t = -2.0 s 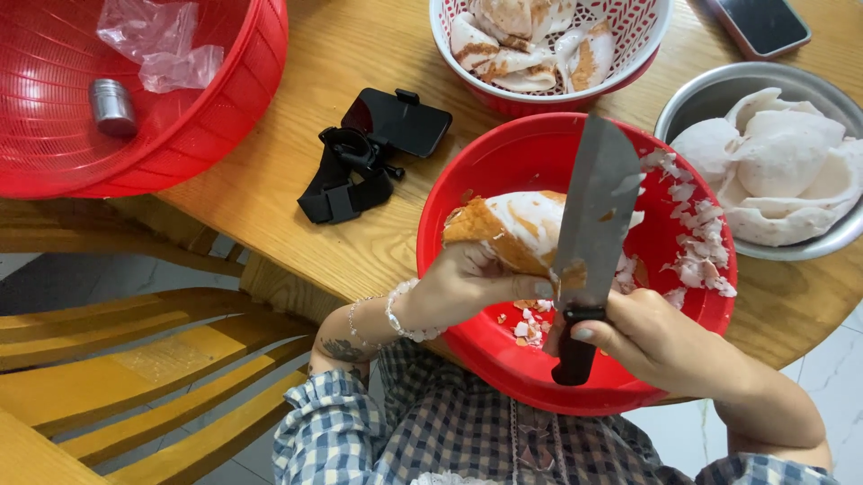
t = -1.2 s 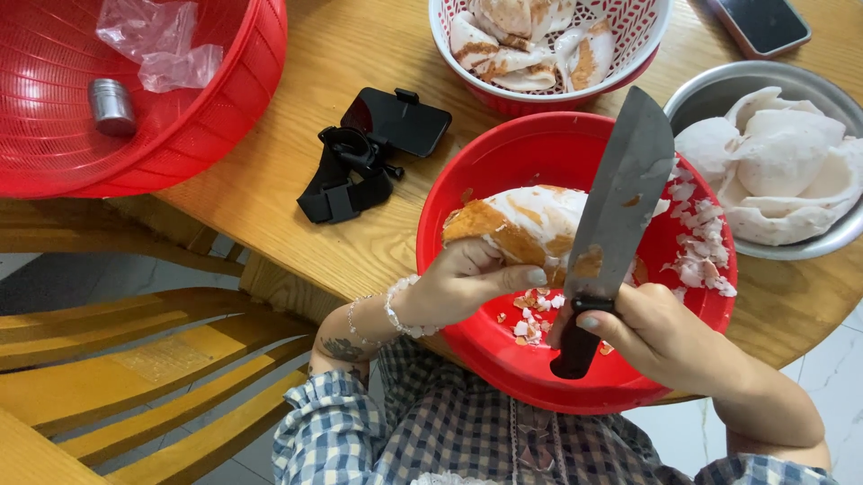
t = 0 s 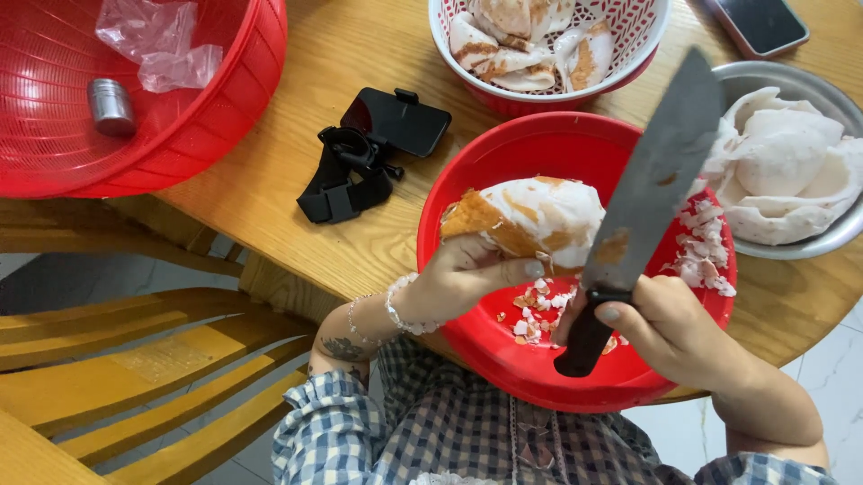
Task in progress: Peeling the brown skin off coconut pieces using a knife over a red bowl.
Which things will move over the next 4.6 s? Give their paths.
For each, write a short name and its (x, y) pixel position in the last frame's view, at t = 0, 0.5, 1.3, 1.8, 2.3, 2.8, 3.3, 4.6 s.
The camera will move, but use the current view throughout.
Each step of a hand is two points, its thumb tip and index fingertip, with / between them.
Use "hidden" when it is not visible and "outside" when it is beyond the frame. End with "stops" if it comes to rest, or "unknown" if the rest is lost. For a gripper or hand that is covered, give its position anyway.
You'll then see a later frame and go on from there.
large knife with black handle: (638, 220) (621, 231) (615, 242) (615, 242) (592, 255) (639, 228) (614, 239) (591, 253)
left hand: (533, 272)/(552, 247) (529, 274)/(549, 248) (534, 279)/(552, 259) (539, 290)/(556, 274) (542, 286)/(563, 270) (532, 281)/(557, 259) (536, 279)/(559, 264) (543, 289)/(564, 281)
right hand: (606, 303)/(576, 309) (602, 312)/(572, 329) (591, 326)/(562, 337) (588, 326)/(561, 335) (579, 333)/(561, 340) (605, 316)/(574, 322) (591, 323)/(565, 331) (580, 331)/(559, 344)

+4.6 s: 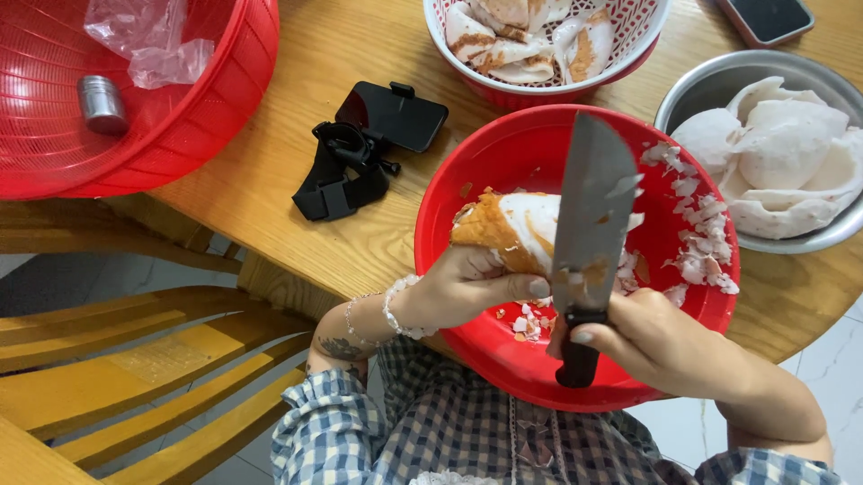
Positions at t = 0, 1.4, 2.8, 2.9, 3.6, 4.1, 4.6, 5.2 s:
large knife with black handle: (591, 249) (617, 241) (605, 242) (607, 240) (592, 251) (599, 248) (616, 234) (609, 234)
partly peeled coconut piece with brown skin: (520, 233) (529, 236) (532, 228) (531, 227) (524, 230) (530, 230) (536, 224) (539, 222)
left hand: (542, 287)/(563, 279) (543, 297)/(563, 275) (538, 270)/(562, 257) (541, 274)/(566, 255) (547, 276)/(576, 256) (548, 278)/(579, 256) (538, 265)/(563, 246) (545, 276)/(560, 247)
right hand: (579, 329)/(558, 341) (591, 328)/(565, 338) (591, 323)/(568, 342) (592, 322)/(567, 343) (587, 326)/(603, 337) (590, 322)/(598, 330) (601, 319)/(574, 335) (590, 316)/(570, 332)

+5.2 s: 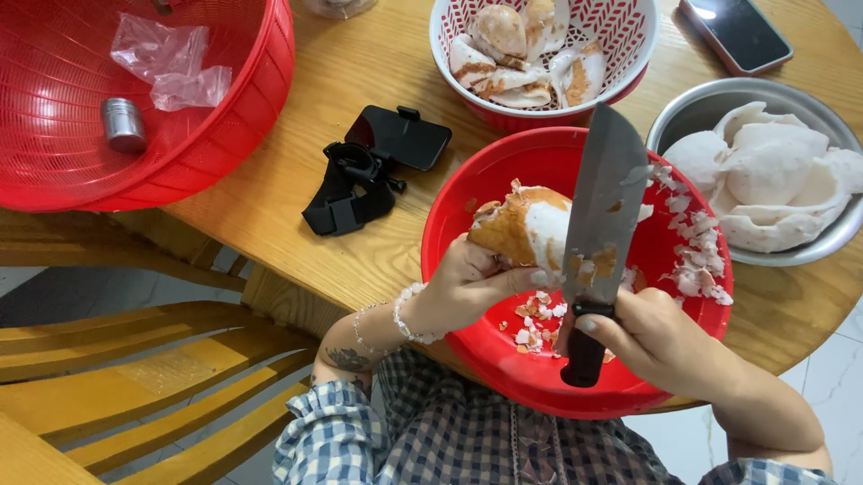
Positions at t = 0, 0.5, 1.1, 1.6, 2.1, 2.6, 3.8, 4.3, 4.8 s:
large knife with black handle: (600, 244) (597, 251) (607, 242) (609, 243) (618, 238) (592, 256) (604, 243) (590, 256) (595, 251)
partly peeled coconut piece with brown skin: (534, 232) (535, 237) (534, 236) (536, 237) (534, 241) (534, 251) (531, 235) (527, 235) (535, 242)
left hand: (540, 281)/(554, 256) (547, 292)/(562, 267) (539, 288)/(553, 267) (540, 292)/(554, 271) (542, 292)/(553, 265) (539, 285)/(552, 270) (538, 286)/(550, 271) (541, 290)/(550, 276) (542, 297)/(552, 267)
right hand: (584, 320)/(566, 337) (581, 328)/(563, 343) (588, 322)/(568, 329) (586, 322)/(565, 331) (591, 315)/(566, 328) (587, 324)/(596, 336) (580, 323)/(574, 336) (579, 332)/(562, 341) (586, 323)/(592, 338)

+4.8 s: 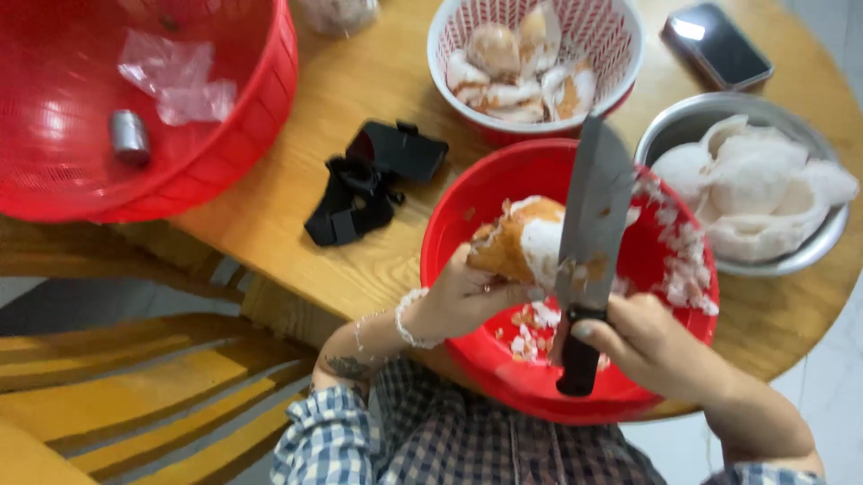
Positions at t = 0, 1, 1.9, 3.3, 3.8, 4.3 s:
large knife with black handle: (589, 253) (580, 265) (609, 252) hidden hidden hidden
partly peeled coconut piece with brown skin: (531, 242) (527, 242) (534, 246) (520, 238) (508, 224) (555, 229)
left hand: (538, 295)/(548, 266) (539, 296)/(552, 268) (540, 297)/(554, 272) (535, 288)/(541, 292) (525, 277)/(523, 282) (545, 251)/(557, 214)
right hand: (581, 322)/(588, 337) (569, 336)/(554, 353) (587, 325)/(563, 347) unknown

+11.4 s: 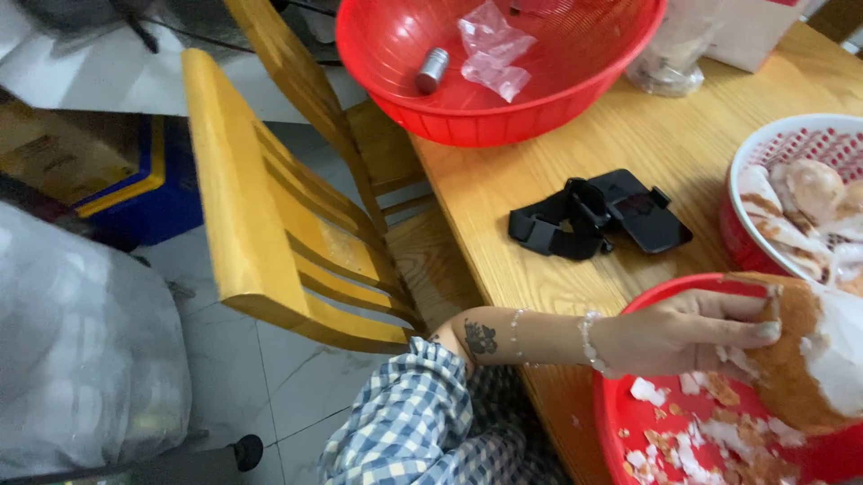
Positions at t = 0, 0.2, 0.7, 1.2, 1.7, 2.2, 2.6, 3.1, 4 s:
large knife with black handle: hidden outside (862, 464) (813, 452) outside outside outside outside (837, 462)
partly peeled coconut piece with brown skin: (813, 353) (826, 351) (813, 380) (802, 375) (799, 375) (782, 380) (795, 404) (800, 381) (786, 376)
left hand: (756, 340)/(791, 327) (765, 400)/(815, 350) (760, 393)/(803, 386) (758, 377)/(797, 367) (745, 352)/(788, 336) (728, 375)/(778, 333) (745, 411)/(797, 368) (748, 395)/(792, 339) (745, 386)/(779, 336)

